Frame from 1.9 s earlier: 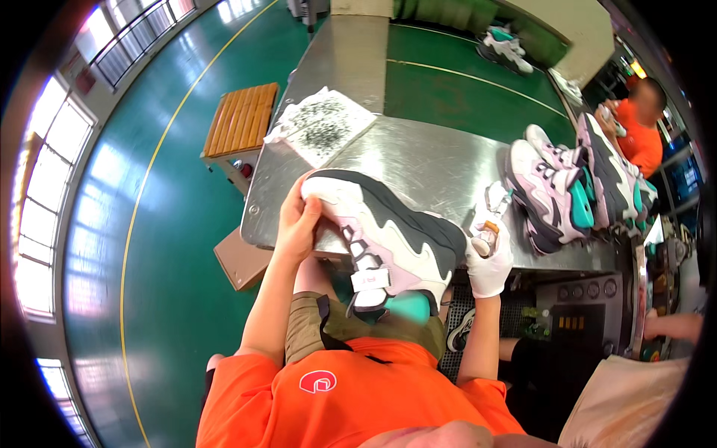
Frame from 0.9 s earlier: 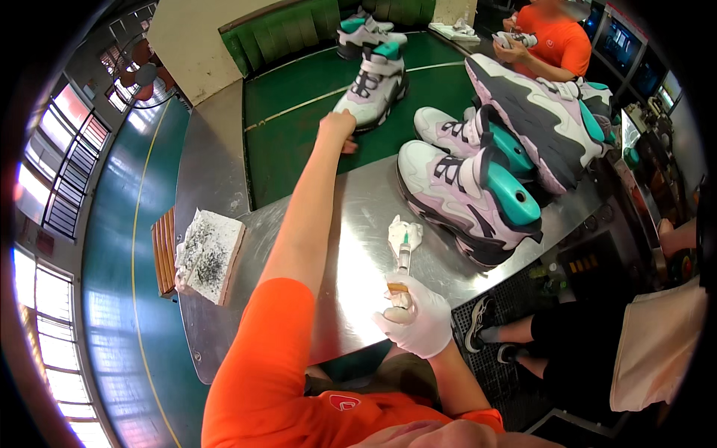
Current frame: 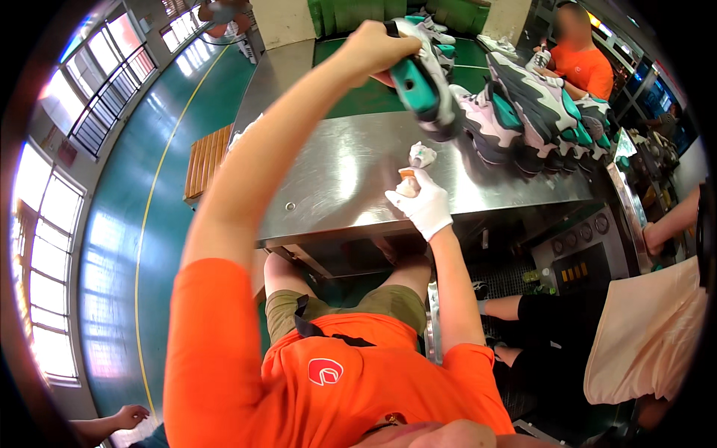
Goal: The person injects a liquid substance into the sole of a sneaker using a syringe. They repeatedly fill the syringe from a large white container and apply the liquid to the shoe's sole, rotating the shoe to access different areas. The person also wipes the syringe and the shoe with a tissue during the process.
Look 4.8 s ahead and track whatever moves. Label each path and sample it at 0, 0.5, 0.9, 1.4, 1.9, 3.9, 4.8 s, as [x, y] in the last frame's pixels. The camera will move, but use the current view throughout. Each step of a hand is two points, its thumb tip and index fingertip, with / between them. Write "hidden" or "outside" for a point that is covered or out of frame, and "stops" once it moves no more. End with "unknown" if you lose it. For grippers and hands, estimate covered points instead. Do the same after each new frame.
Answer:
white, pink and black sneaker: [423, 81] [309, 201] [315, 205] [307, 198] [307, 199] [305, 196] [288, 190]
syringe with teal tip and orange grip: [410, 175] [422, 169] [419, 176] [366, 167] [426, 151] [372, 133] [302, 131]
left hand: [421, 47]/[410, 53] [278, 238]/[292, 220] [288, 226]/[283, 209] [286, 212]/[286, 200] [285, 213]/[286, 202] [288, 211]/[287, 196] [285, 219]/[287, 208]
right hand: [390, 195]/[402, 178] [418, 189]/[424, 171] [433, 182]/[427, 181] [425, 150]/[380, 162] [482, 155]/[463, 162] [383, 144]/[386, 135] [321, 119]/[310, 125]

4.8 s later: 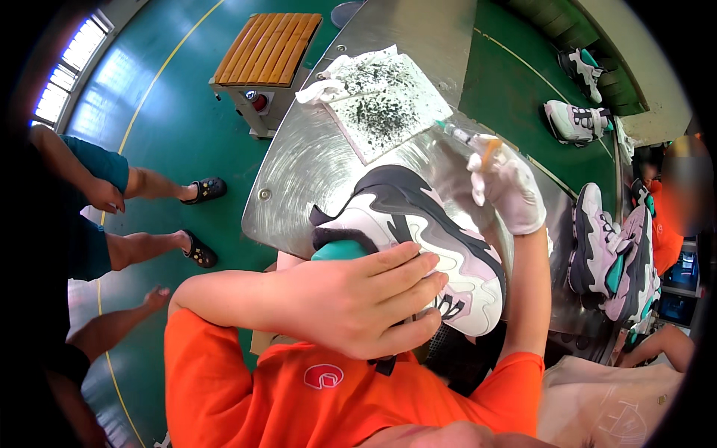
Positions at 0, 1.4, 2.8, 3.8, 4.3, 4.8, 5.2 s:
white, pink and black sneaker: [417, 241] [452, 249] [453, 254] [445, 250] [442, 258] [431, 264] [436, 258]
syringe with teal tip and orange grip: [465, 138] [524, 283] [555, 247] [555, 239] [549, 275] [582, 261] [560, 271]
left hand: [412, 317]/[424, 306] [424, 304]/[433, 289] [423, 318]/[422, 288] [415, 307]/[430, 294] [403, 308]/[419, 300] [390, 313]/[404, 312] [405, 311]/[418, 304]
right hand: [509, 158]/[476, 134] [591, 330]/[529, 288] [546, 291]/[546, 257] [532, 277]/[549, 244] [527, 300]/[545, 277] [545, 287]/[569, 264] [533, 296]/[552, 274]

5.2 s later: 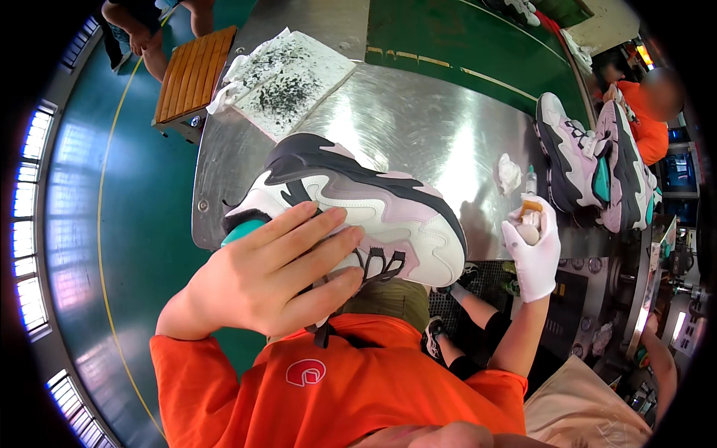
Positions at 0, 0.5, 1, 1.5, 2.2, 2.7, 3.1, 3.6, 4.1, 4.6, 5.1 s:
white, pink and black sneaker: [350, 213] [357, 206] [359, 203] [367, 213] [356, 238] [360, 237] [365, 235] [395, 222] [390, 195] [417, 205] [362, 208]
syringe with teal tip and orange grip: [531, 190] [518, 216] [484, 225] [486, 237] [487, 265] [484, 281] [478, 281] [462, 272] [429, 257] [427, 257] [478, 203]
left hand: [336, 277]/[342, 265] [344, 267]/[348, 250] [344, 262]/[350, 247] [349, 272]/[346, 253] [340, 312]/[337, 298] [335, 309]/[334, 291] [343, 308]/[342, 289] [348, 275]/[361, 235] [349, 211]/[351, 153] [399, 211]/[396, 149] [453, 223]/[452, 163]
right hand: [508, 226]/[523, 196] [558, 250]/[529, 229] [553, 269]/[494, 232] [547, 284]/[492, 240] [535, 316]/[486, 266] [518, 334]/[482, 277] [486, 325]/[478, 288] [434, 343]/[458, 290] [396, 324]/[422, 299] [388, 318]/[419, 278] [461, 238]/[474, 204]

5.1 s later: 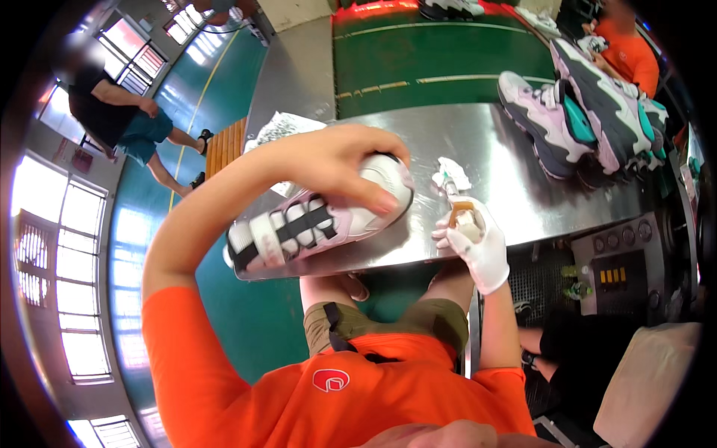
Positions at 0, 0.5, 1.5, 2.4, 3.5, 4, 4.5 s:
white, pink and black sneaker: [319, 218] [310, 214] [293, 193] [305, 200] [439, 48] stops
white, pink and black sneaker: hidden hidden hidden hidden [592, 93] [549, 29] [334, 203]
syringe with teal tip and orange grip: [455, 199] [451, 153] [298, 130] [406, 129] hidden [455, 195] [450, 192]
left hand: [389, 211]/[395, 170] [298, 170]/[311, 119] [233, 140]/[250, 115] [232, 140]/[247, 121] [643, 171]/[652, 134] outside [272, 220]/[260, 169]
right hand: [447, 235]/[454, 203] [580, 215]/[510, 208] [354, 157]/[321, 133] [422, 200]/[418, 153] [428, 233]/[435, 208] [423, 233]/[435, 213] [427, 233]/[439, 202]

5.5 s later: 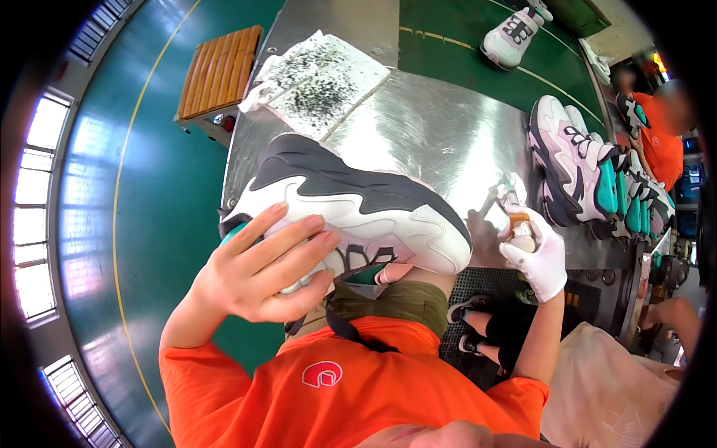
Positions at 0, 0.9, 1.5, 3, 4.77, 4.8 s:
white, pink and black sneaker: [347, 213] [347, 208] [360, 217] [334, 221] [360, 225] [361, 224]
syringe with teal tip and orange grip: [513, 207] [482, 239] [495, 254] [460, 84] [499, 247] [499, 247]
left hand: [314, 264]/[319, 273] [310, 269]/[319, 274] [314, 269]/[322, 272] [323, 272]/[327, 280] [326, 284]/[328, 277] [328, 287]/[329, 279]
right hand: [502, 247]/[509, 211] [543, 309]/[507, 247] [552, 325]/[524, 267] [444, 170]/[437, 124] [554, 310]/[508, 254] [556, 311]/[508, 255]

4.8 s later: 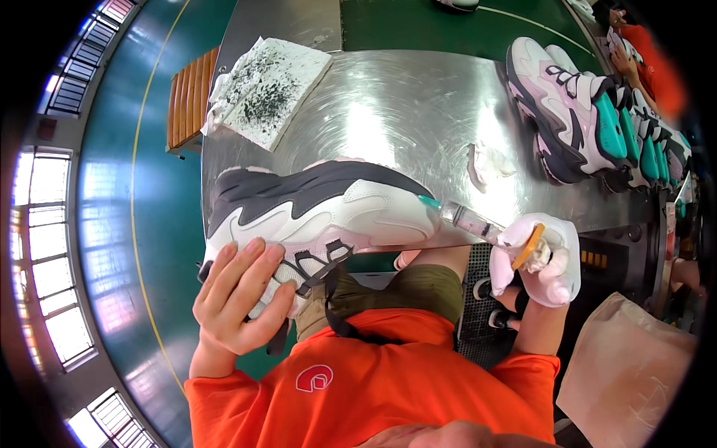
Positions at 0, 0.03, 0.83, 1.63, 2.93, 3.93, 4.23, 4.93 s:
white, pink and black sneaker: [314, 224] [315, 223] [319, 225] [329, 208] [314, 164] [360, 223] [358, 227] [332, 161]
syringe with teal tip and orange grip: [476, 224] [476, 223] [477, 248] [456, 245] [457, 210] [576, 183] [561, 143] [443, 73]
left hand: [291, 288]/[285, 283] [293, 291]/[286, 285] [308, 291]/[290, 293] [303, 276]/[288, 258] [407, 141]/[391, 121] [344, 114]/[372, 28] [355, 123]/[388, 29] [259, 58]/[283, 21]
right hand: [553, 297]/[493, 230] [556, 299]/[493, 231] [533, 326]/[476, 256] [441, 346]/[454, 278] [427, 288]/[452, 232] [664, 362]/[623, 221] [665, 351]/[584, 157] [599, 229]/[457, 80]

